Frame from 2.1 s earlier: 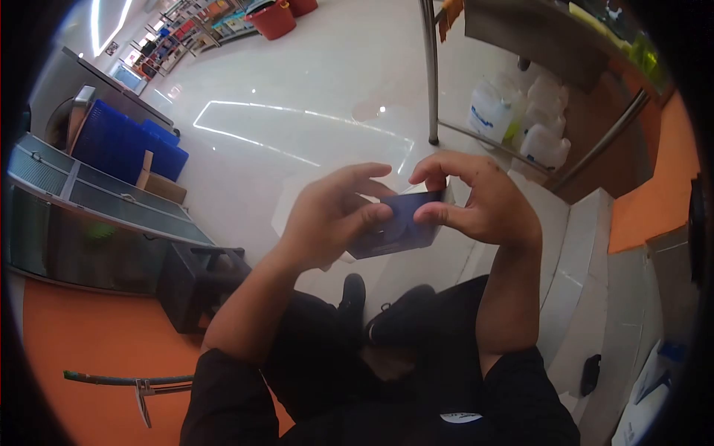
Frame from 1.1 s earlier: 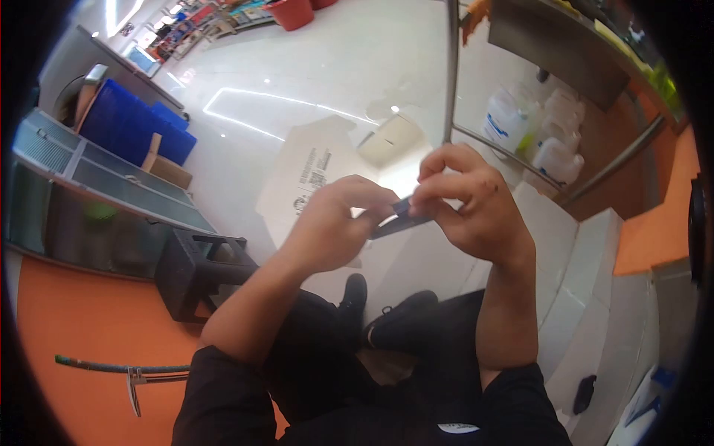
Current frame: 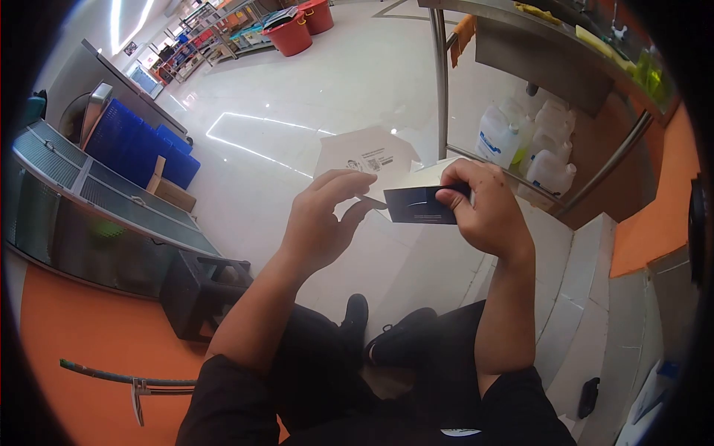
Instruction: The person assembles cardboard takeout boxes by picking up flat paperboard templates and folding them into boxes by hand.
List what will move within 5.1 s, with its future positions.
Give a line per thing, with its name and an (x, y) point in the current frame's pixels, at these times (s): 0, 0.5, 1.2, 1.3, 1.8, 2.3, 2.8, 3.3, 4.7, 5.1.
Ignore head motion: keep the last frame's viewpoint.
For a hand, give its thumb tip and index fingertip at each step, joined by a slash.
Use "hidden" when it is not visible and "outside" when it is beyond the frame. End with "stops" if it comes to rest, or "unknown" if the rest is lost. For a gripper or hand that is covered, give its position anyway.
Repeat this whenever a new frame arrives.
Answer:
blue and white takeout box: (418, 192) (407, 188) (395, 210) (395, 199) (408, 207) (397, 141) (417, 147) (429, 155) hidden hidden
left hand: (367, 206)/(369, 178) (376, 214)/(380, 190) (382, 228)/(388, 202) (385, 224)/(389, 191) (402, 243)/(405, 180) (367, 183)/(344, 143) (372, 218)/(367, 176) (373, 218)/(359, 156) outside (455, 404)/(458, 412)
right hand: (444, 191)/(448, 188) (412, 210)/(412, 211) (408, 220)/(403, 218) (408, 216)/(408, 215) (410, 211)/(416, 181) (510, 153)/(520, 112) (524, 149)/(491, 117) (515, 186)/(508, 122) outside/(572, 440) (529, 440)/(538, 421)

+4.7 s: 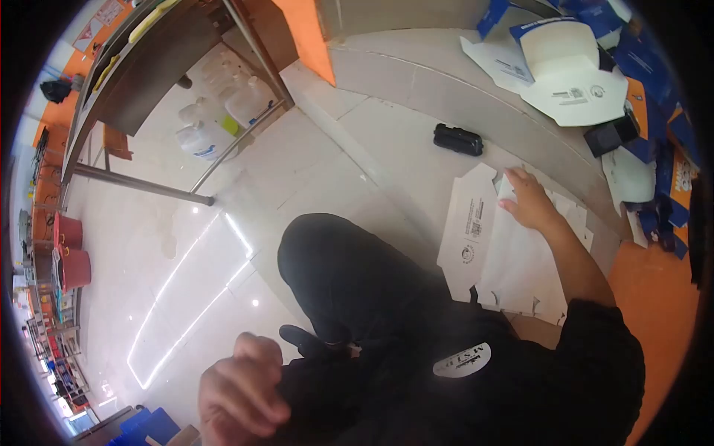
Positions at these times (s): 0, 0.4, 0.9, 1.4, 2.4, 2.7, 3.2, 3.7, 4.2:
blue and white takeout box: (511, 248) (500, 253) hidden hidden (136, 291) (124, 293) (112, 308) (113, 289) (115, 325)
left hand: outside/(268, 424) (272, 351)/(290, 348) (286, 360)/(298, 353) (262, 363)/(272, 342) (151, 322)/(160, 314) (120, 338)/(142, 328) (121, 335)/(135, 330) (141, 326)/(127, 326) (153, 320)/(152, 313)
right hand: (505, 201)/(507, 168) (472, 226)/(450, 212) (470, 220)/(463, 208) (504, 136)/(503, 141) (94, 224)/(80, 185) (138, 196)/(138, 206) (141, 284)/(147, 282) (123, 269)/(148, 267) (136, 310)/(155, 305)

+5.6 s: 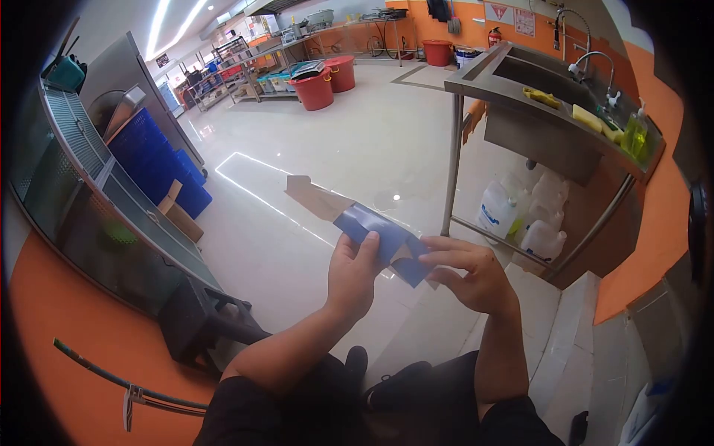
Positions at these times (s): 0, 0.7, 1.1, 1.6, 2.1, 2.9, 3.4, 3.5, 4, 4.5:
blue and white takeout box: (374, 236) (376, 224) (367, 223) (356, 228) (355, 227) (371, 227) (383, 226) (395, 239) (430, 267) (430, 258)
left hand: (372, 232)/(376, 223) (395, 246)/(395, 220) (393, 254)/(387, 221) (394, 250)/(390, 227) (393, 256)/(388, 231) (397, 259)/(390, 231) (395, 249)/(397, 228) (394, 257)/(397, 241) (402, 282)/(418, 246) (408, 267)/(406, 243)
right hand: (431, 275)/(423, 254) (417, 277)/(415, 251) (405, 274)/(404, 248) (409, 268)/(403, 242) (402, 265)/(401, 240) (400, 270)/(403, 251) (420, 263)/(409, 244) (438, 243)/(432, 225) (455, 230)/(460, 204) (459, 228)/(469, 218)

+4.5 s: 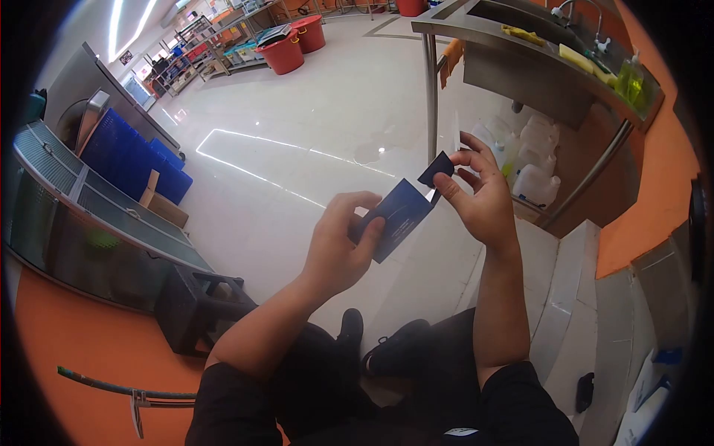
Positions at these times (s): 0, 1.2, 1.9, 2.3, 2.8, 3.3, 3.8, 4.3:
blue and white takeout box: (404, 212) (400, 213) (417, 193) (413, 180) (379, 188) (421, 227) (422, 221) (396, 203)
left hand: (379, 225)/(374, 197) (383, 250)/(394, 226) (393, 241)/(367, 172) (375, 210)/(370, 197) (369, 200)/(370, 186) (406, 304)/(416, 232) (392, 232)/(390, 219) (383, 234)/(388, 225)
right hand: (434, 174)/(446, 162) (414, 216)/(407, 194) (462, 214)/(468, 147) (470, 167)/(484, 134) (387, 230)/(376, 194) (410, 266)/(399, 216) (438, 206)/(443, 182) (416, 221)/(417, 206)

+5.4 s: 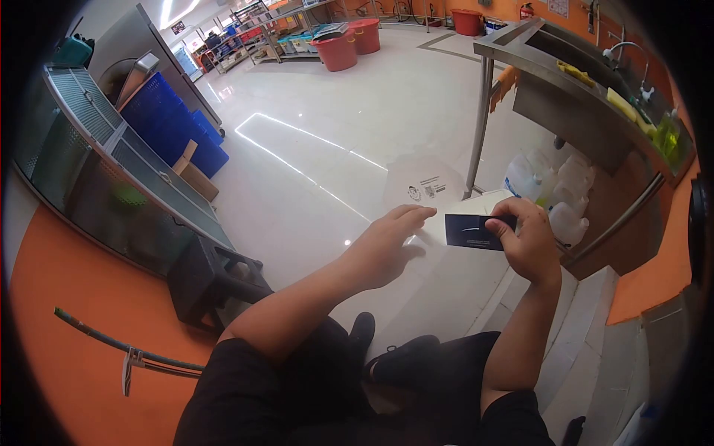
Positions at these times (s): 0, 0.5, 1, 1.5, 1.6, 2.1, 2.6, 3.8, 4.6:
blue and white takeout box: (469, 217) (455, 223) (451, 221) (448, 215) (445, 211) (454, 214) (462, 172) (480, 200) (590, 329)
left hand: (423, 249)/(430, 215) (421, 237)/(424, 210) (420, 236)/(418, 208) (426, 242)/(428, 217) (434, 243)/(439, 209) (440, 244)/(438, 190) (424, 235)/(380, 169) (424, 225)/(425, 189) (452, 313)/(475, 237)
right hand: (492, 222)/(498, 217) (455, 243)/(461, 241) (460, 242)/(463, 239) (445, 240)/(445, 238) (453, 233)/(453, 227) (480, 196)/(499, 160) (547, 176)/(524, 166) (534, 250)/(542, 178) (572, 383)/(623, 342)

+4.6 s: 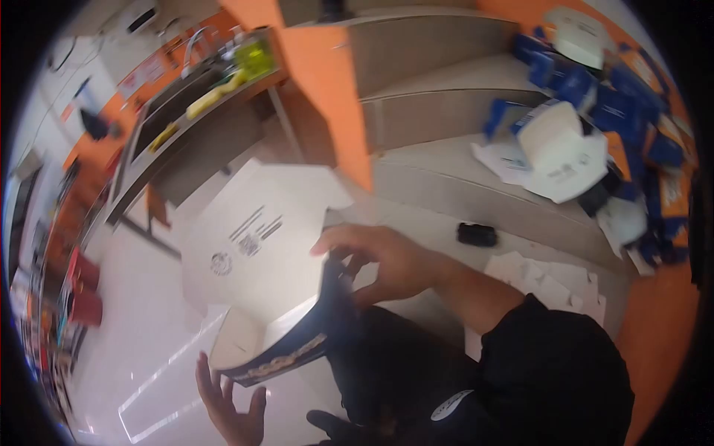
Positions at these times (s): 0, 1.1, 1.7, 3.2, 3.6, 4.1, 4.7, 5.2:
flat blue and white box template: (547, 288) (547, 288) (522, 300) (290, 357) (222, 325) (186, 332) (135, 364) (186, 343)
small stack of flat box templates: hidden hidden (523, 323) hidden (306, 323) (327, 333) (358, 334) (358, 334)
left hand: (260, 392)/(197, 360) (290, 394)/(280, 366) (291, 395)/(282, 371) (238, 388)/(240, 377) (209, 391)/(221, 370) (175, 402)/(188, 377) (175, 408)/(176, 386) (180, 400)/(183, 389)
right hand: (348, 307)/(312, 249) (501, 290)/(484, 272) (523, 270)/(521, 274) (267, 228)/(266, 203) (366, 339)/(337, 316) (395, 322)/(370, 315) (429, 337)/(400, 326) (335, 322)/(336, 313)

